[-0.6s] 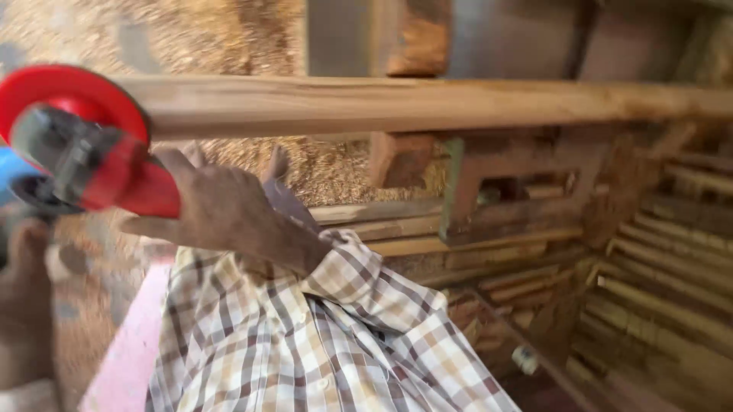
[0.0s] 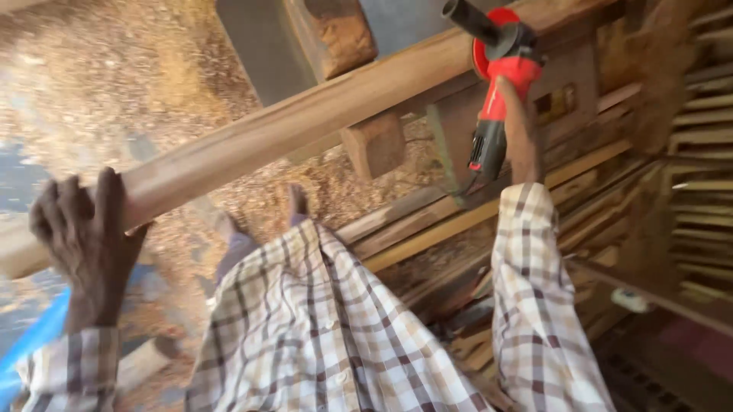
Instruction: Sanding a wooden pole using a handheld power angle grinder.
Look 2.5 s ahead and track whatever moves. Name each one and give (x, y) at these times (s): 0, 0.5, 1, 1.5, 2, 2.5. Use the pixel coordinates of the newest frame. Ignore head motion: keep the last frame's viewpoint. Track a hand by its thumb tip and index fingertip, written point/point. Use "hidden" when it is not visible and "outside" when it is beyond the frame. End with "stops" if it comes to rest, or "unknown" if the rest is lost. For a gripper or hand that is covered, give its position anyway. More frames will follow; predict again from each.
red and black angle grinder: (507, 78) (278, 148) (216, 178) (150, 238) (270, 186) (71, 304)
long smooth light wooden pole: (332, 106) (325, 96) (265, 125) (277, 125) stops
left hand: (160, 222)/(118, 182) (108, 225)/(97, 188) (28, 278)/outside (87, 287)/(48, 271) (212, 212)/(200, 200) (55, 355)/(9, 352)
right hand: (499, 82)/(491, 96) (273, 169)/(282, 159) (203, 194)/(222, 168) (158, 266)/(186, 248) (289, 192)/(307, 189) (76, 341)/(101, 282)

